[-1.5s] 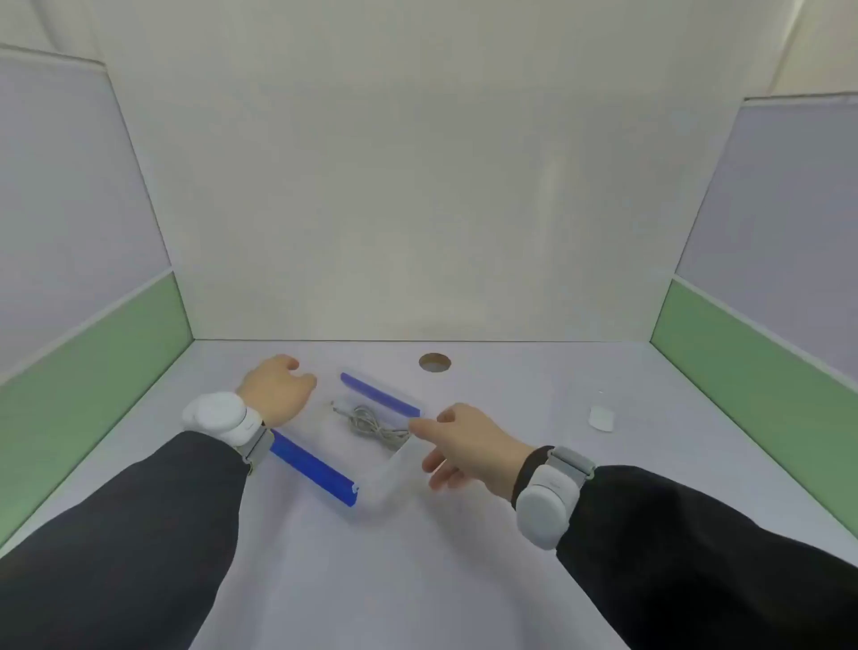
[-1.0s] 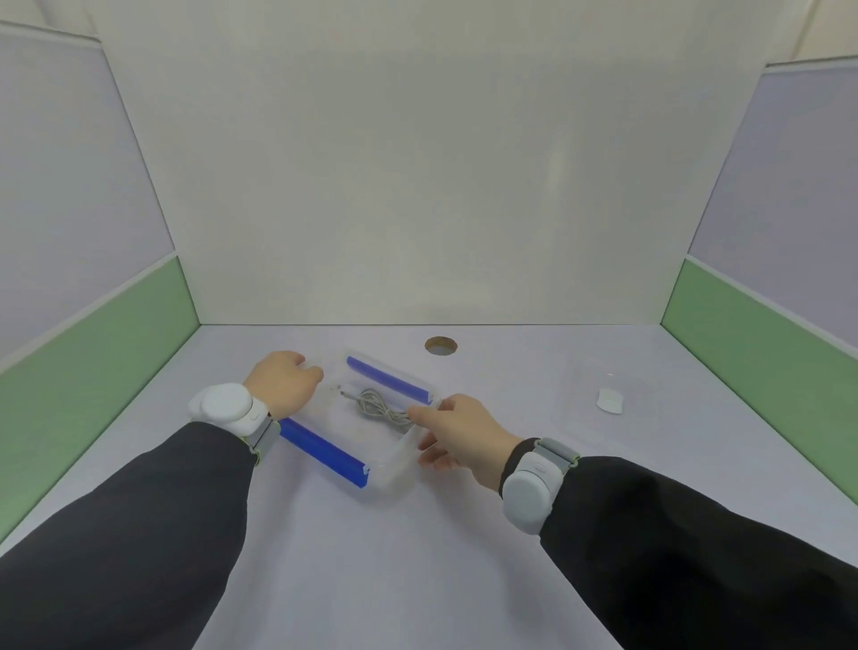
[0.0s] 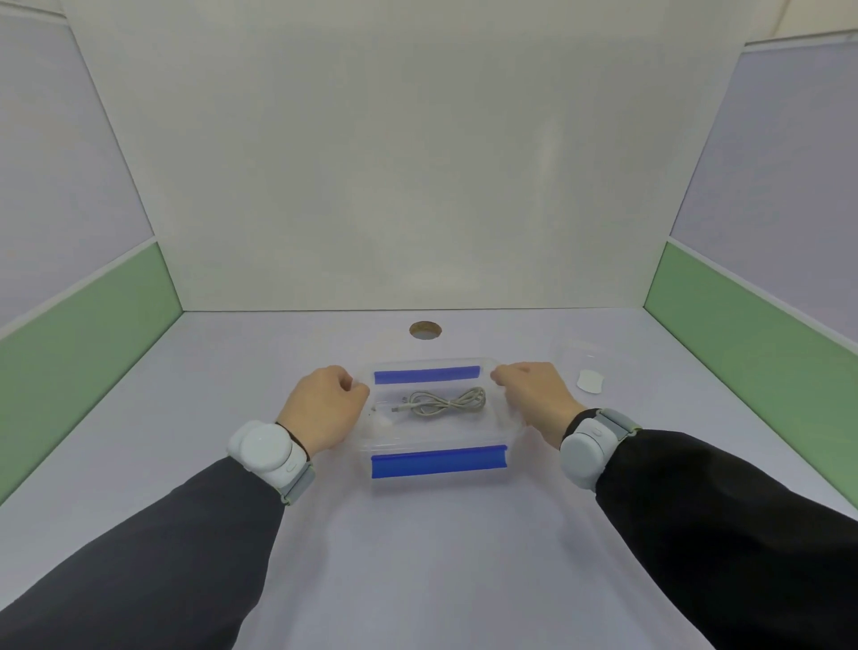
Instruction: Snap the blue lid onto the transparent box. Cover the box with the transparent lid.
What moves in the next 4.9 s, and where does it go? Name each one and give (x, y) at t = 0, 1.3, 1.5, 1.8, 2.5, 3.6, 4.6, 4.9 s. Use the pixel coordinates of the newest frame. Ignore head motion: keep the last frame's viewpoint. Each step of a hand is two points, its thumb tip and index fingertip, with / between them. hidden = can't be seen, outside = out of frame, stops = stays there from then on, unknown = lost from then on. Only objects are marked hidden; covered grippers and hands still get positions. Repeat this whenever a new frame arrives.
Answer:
transparent lid with oval label: (591, 382) (591, 382) (591, 382) (596, 383) (587, 323) (455, 319) (444, 366) (437, 382)
left hand: (359, 382)/(353, 399) (555, 352)/(538, 342) (575, 370)/(561, 372) (593, 380)/(571, 388) (575, 317)/(543, 316) (417, 277)/(424, 285) (365, 336)/(363, 347) (361, 358)/(361, 365)
right hand: (497, 374)/(510, 396) (620, 370)/(635, 355) (631, 382)/(651, 372) (632, 388)/(647, 382) (608, 339)/(618, 326) (472, 339)/(470, 320) (508, 341)/(504, 348) (503, 351)/(497, 360)

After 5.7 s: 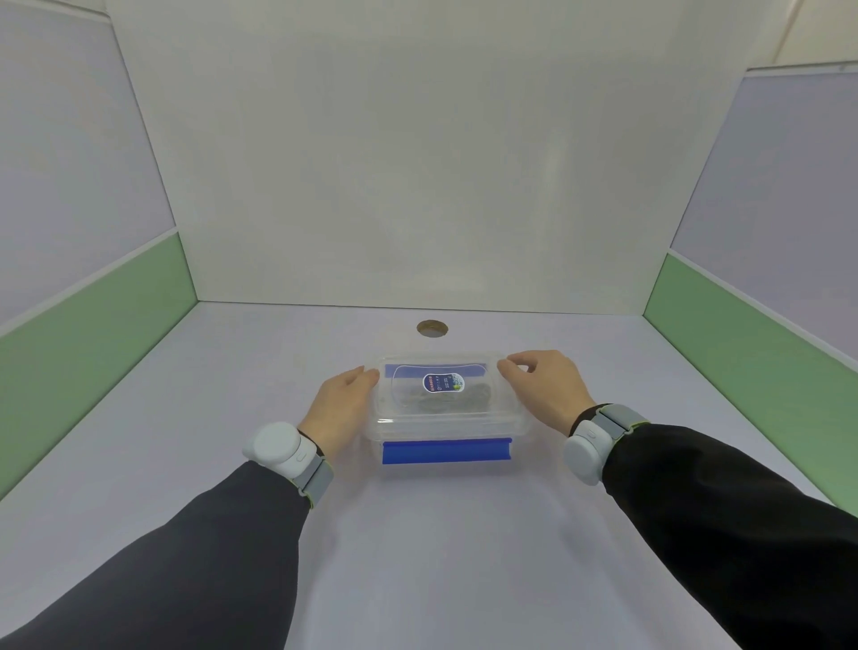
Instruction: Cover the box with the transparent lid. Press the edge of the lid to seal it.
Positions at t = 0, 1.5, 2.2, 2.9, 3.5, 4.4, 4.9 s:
left hand: (379, 366)/(386, 373) (376, 355)/(369, 357) (384, 340)/(395, 351) (382, 337)/(381, 351) (432, 390)/(439, 380) (420, 456)/(453, 393) (435, 433)/(449, 394)
right hand: (503, 359)/(502, 365) (488, 358)/(497, 344) (486, 358)/(486, 348) (496, 331)/(495, 359) (469, 408)/(460, 389) (473, 472)/(456, 394) (472, 436)/(458, 393)

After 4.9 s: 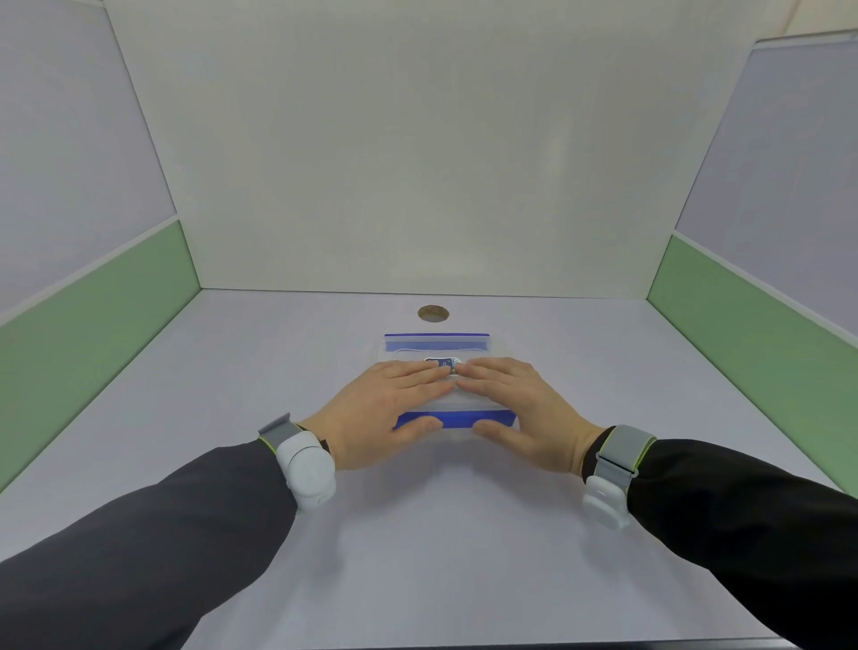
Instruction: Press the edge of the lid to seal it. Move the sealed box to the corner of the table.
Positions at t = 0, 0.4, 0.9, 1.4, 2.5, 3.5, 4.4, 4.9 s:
clear plastic box with blue latches: (448, 394) (448, 392) (450, 389) (443, 391) (546, 340) (620, 303) stops
transparent lid with oval label: (446, 374) (447, 371) (449, 369) (442, 371) (547, 324) (622, 290) stops
left hand: (435, 415)/(449, 377) (437, 408)/(447, 379) (431, 383)/(443, 362) (378, 360)/(381, 381) (495, 315)/(484, 329) (581, 279)/(568, 302) (569, 291)/(575, 302) (579, 287)/(584, 301)
right hand: (472, 418)/(458, 376) (473, 405)/(460, 373) (496, 371)/(487, 345) (509, 370)/(513, 370) (615, 326)/(608, 321) (684, 311)/(674, 307) (678, 319)/(679, 322) (678, 321)/(692, 325)

